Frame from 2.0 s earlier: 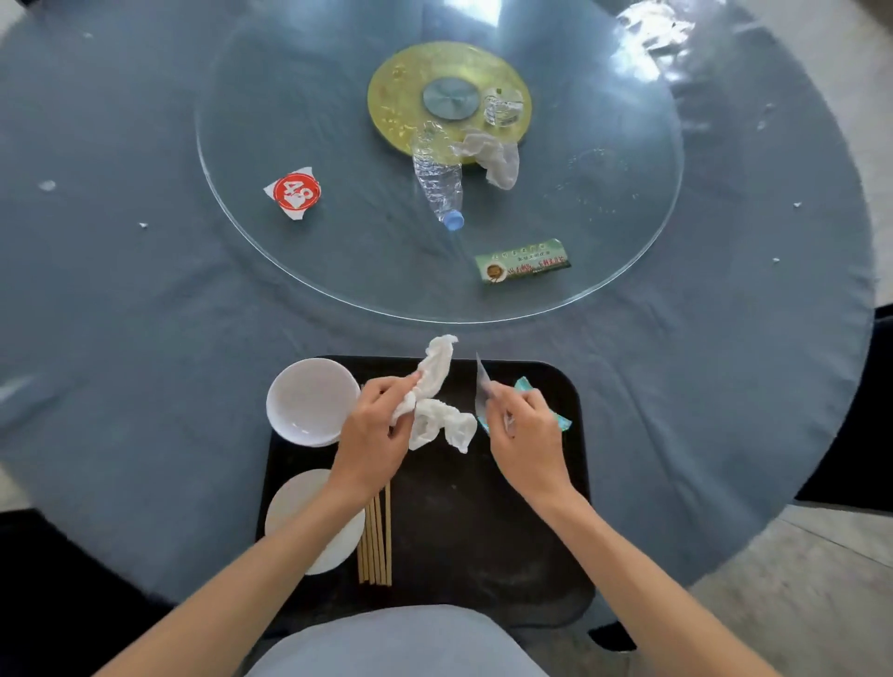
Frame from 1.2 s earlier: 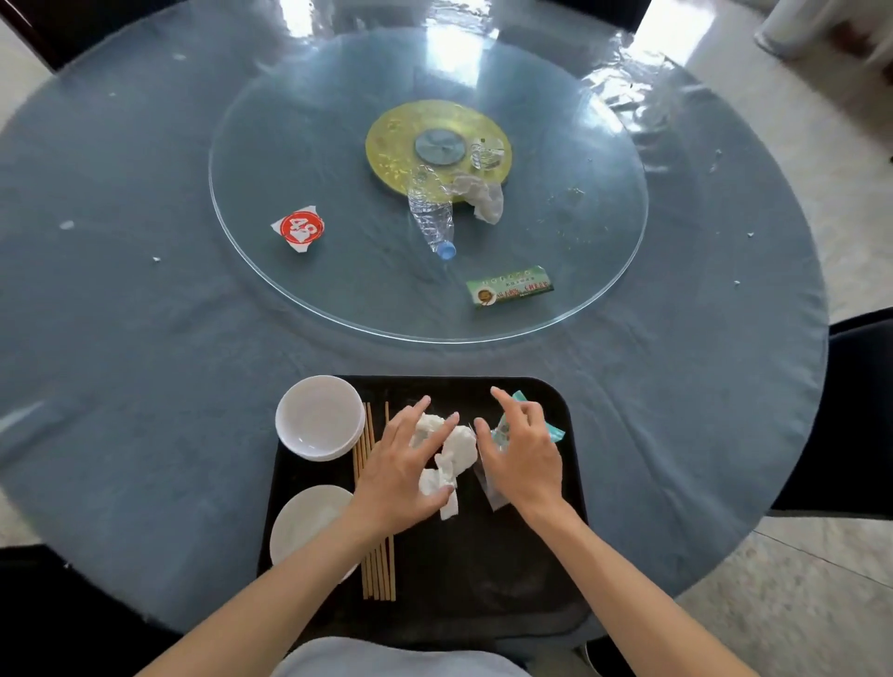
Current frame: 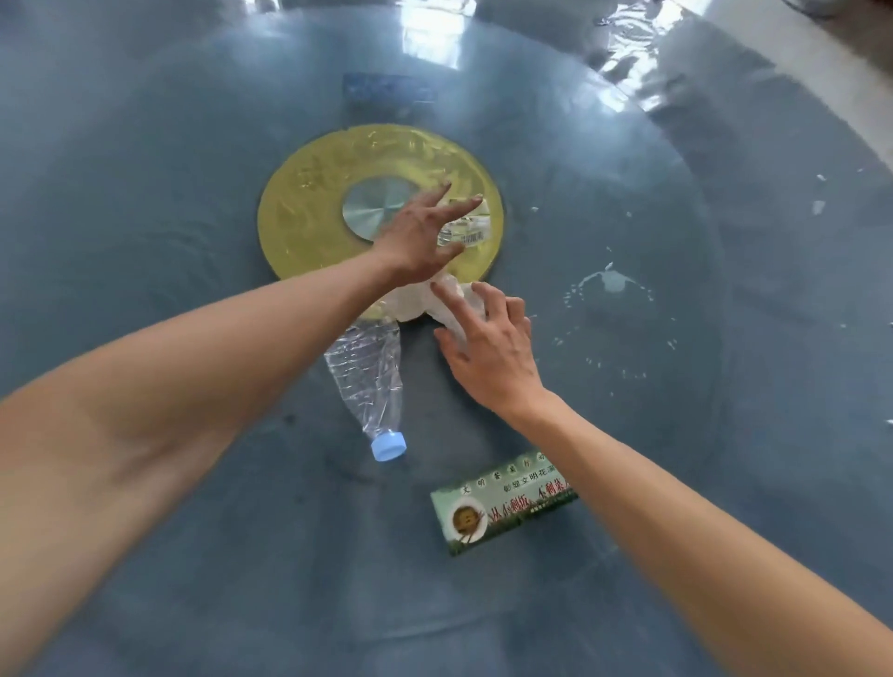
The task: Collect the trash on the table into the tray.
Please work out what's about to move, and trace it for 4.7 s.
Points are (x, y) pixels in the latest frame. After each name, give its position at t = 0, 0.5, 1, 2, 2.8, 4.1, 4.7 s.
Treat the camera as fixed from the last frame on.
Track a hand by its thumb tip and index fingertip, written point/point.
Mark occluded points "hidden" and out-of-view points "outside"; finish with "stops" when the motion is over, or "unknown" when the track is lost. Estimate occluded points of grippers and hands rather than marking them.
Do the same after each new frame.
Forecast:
clear wrapper with printed label: (466, 223) (422, 275) outside outside stops
crumpled white tissue: (440, 302) (477, 345) outside outside outside stops
crushed clear bottle with blue cap: (368, 374) (368, 374) (368, 374) (368, 374) (368, 374) outside outside
left hand: (462, 242)/(476, 198) (414, 271)/(421, 246) outside outside (331, 377)/(281, 337) outside outside
right hand: (442, 330)/(439, 281) (525, 385)/(518, 355) outside outside (369, 440)/(427, 368) outside outside

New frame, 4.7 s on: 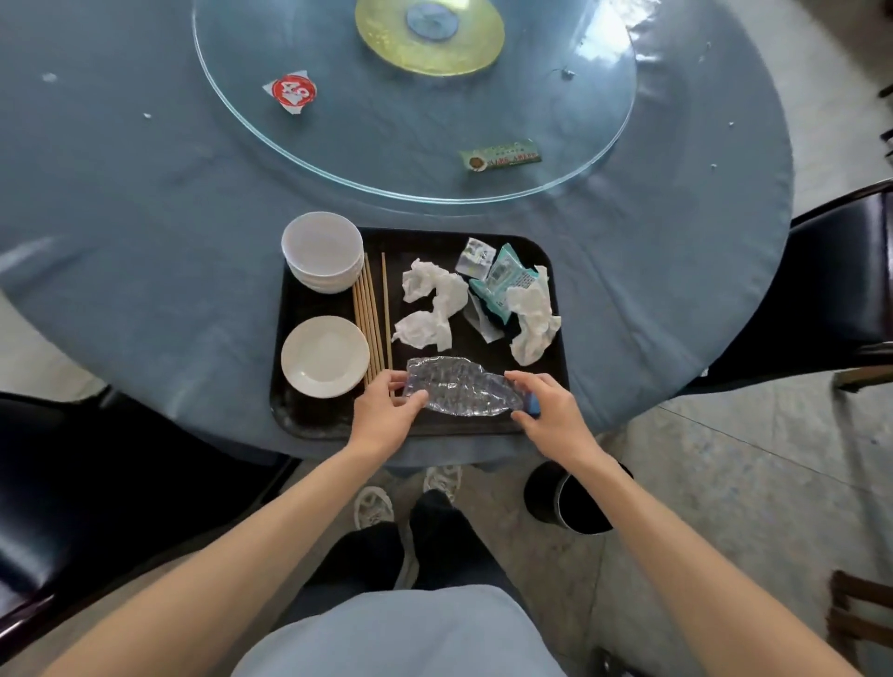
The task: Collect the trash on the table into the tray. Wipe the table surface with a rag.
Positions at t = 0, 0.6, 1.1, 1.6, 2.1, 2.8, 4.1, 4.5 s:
left hand: (427, 391)/(412, 377) (438, 403)/(410, 364) (551, 374)/(546, 308) (665, 521)/(695, 451) outside outside unknown
right hand: (515, 418)/(508, 375) (522, 415)/(520, 363) (587, 396)/(625, 337) (722, 609)/(793, 587) outside outside unknown

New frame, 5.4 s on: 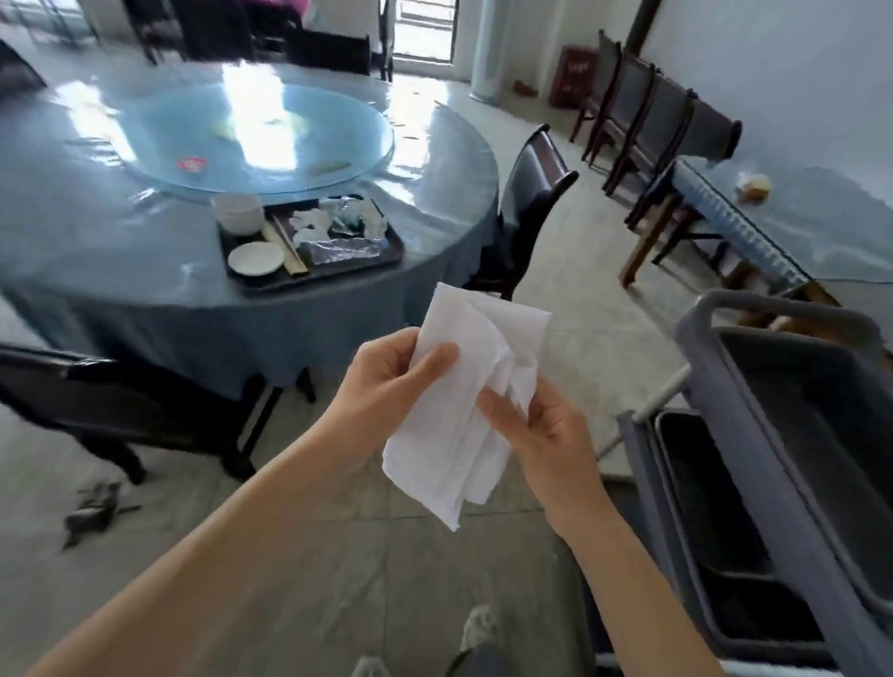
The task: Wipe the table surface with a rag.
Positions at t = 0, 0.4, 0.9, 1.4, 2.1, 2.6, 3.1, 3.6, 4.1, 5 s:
white rag: (463, 398) (154, 365) outside outside outside outside outside outside outside (24, 207)
left hand: (452, 341)/(455, 353) (86, 309)/(114, 316) outside outside outside outside outside outside outside outside
right hand: (485, 396)/(483, 383) (155, 335)/(158, 336) outside outside outside outside outside outside outside (110, 170)/(109, 170)

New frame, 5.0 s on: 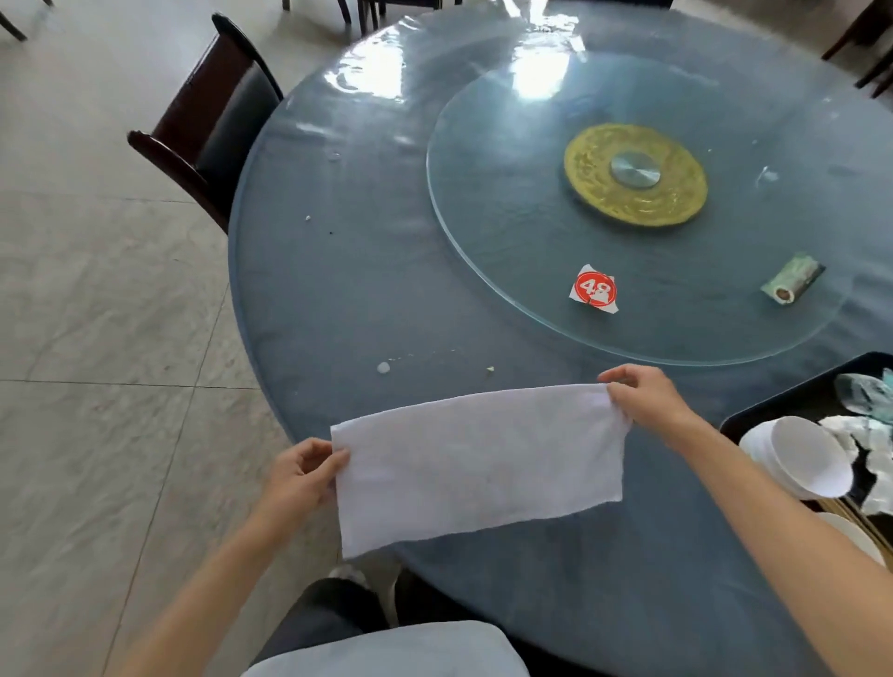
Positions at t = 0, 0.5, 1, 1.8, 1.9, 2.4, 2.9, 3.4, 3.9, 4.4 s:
white rag: (481, 461) (452, 442) (450, 440) (371, 333) (366, 327) (347, 271) (331, 198) (330, 151) (336, 117) (359, 84)
left hand: (344, 454)/(347, 458) (412, 484)/(404, 447) (457, 499)/(439, 444) (375, 376)/(356, 331) (371, 368)/(354, 323) (348, 302)/(337, 261) (328, 224)/(324, 189) (319, 173)/(326, 141) (320, 134)/(333, 108) (338, 92)/(355, 72)
right hand: (612, 391)/(597, 382) (495, 448)/(493, 408) (474, 488)/(460, 432) (389, 370)/(382, 325) (385, 361)/(379, 317) (362, 301)/(361, 261) (340, 223)/(344, 190) (329, 172)/(343, 145) (332, 136)/(350, 114) (351, 102)/(372, 81)

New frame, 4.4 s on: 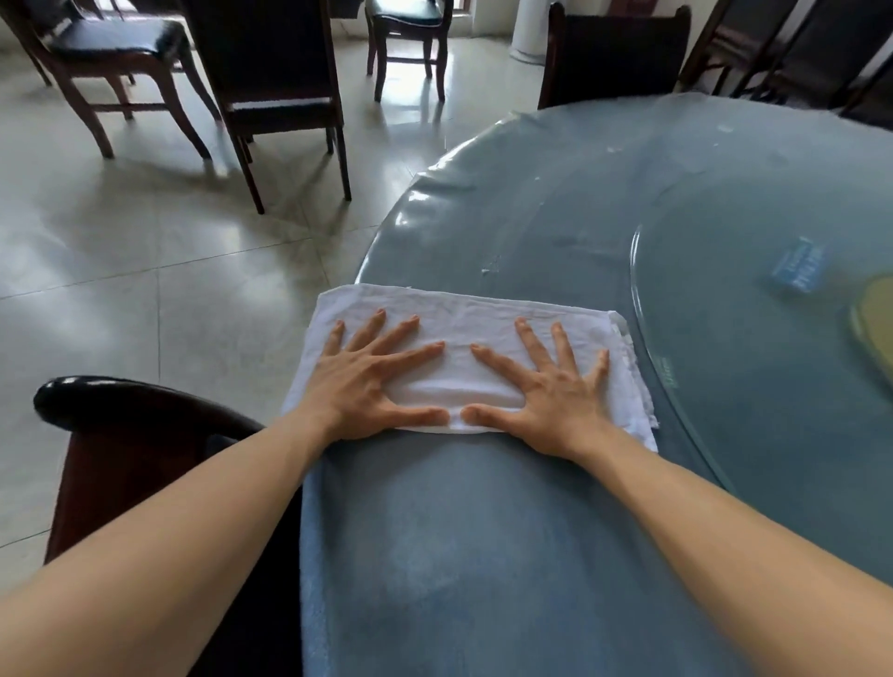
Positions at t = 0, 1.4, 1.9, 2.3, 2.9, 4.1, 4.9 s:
white rag: (467, 364) (469, 274) (487, 216) (503, 189) (546, 143) (630, 118) (690, 107)
left hand: (444, 411)/(442, 337) (438, 302)/(457, 248) (456, 236)/(481, 199) (476, 204)/(502, 171) (521, 150)/(551, 129) (603, 115)/(638, 106) (664, 104)/(700, 98)
right hand: (467, 411)/(480, 342) (463, 323)/(487, 268) (476, 247)/(508, 216) (492, 216)/(525, 191) (534, 162)/(567, 153) (613, 138)/(648, 127) (673, 115)/(706, 117)

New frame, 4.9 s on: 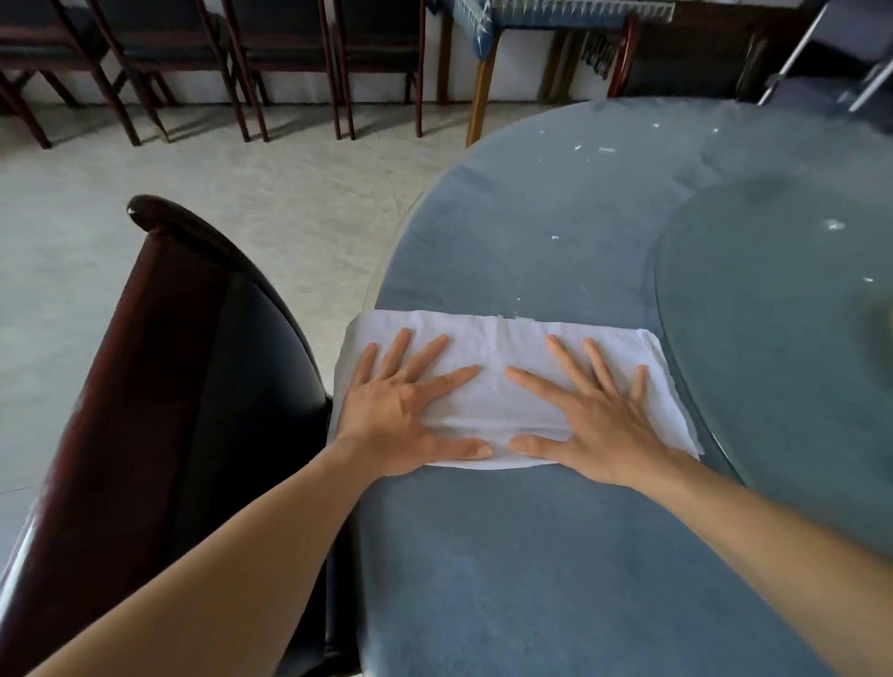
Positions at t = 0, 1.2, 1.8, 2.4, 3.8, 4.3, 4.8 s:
white rag: (502, 391) (511, 215) (532, 174) (579, 138) (716, 117) (769, 117) (818, 123)
left hand: (490, 447)/(479, 356) (482, 229)/(507, 195) (506, 183)/(535, 161) (553, 140)/(586, 132) (693, 113)/(722, 113) (746, 112)/(779, 117) (797, 116)/(830, 125)
right hand: (516, 438)/(517, 366) (504, 242)/(529, 213) (524, 191)/(552, 176) (567, 151)/(598, 144) (702, 121)/(734, 124) (754, 119)/(787, 126) (802, 125)/(839, 131)

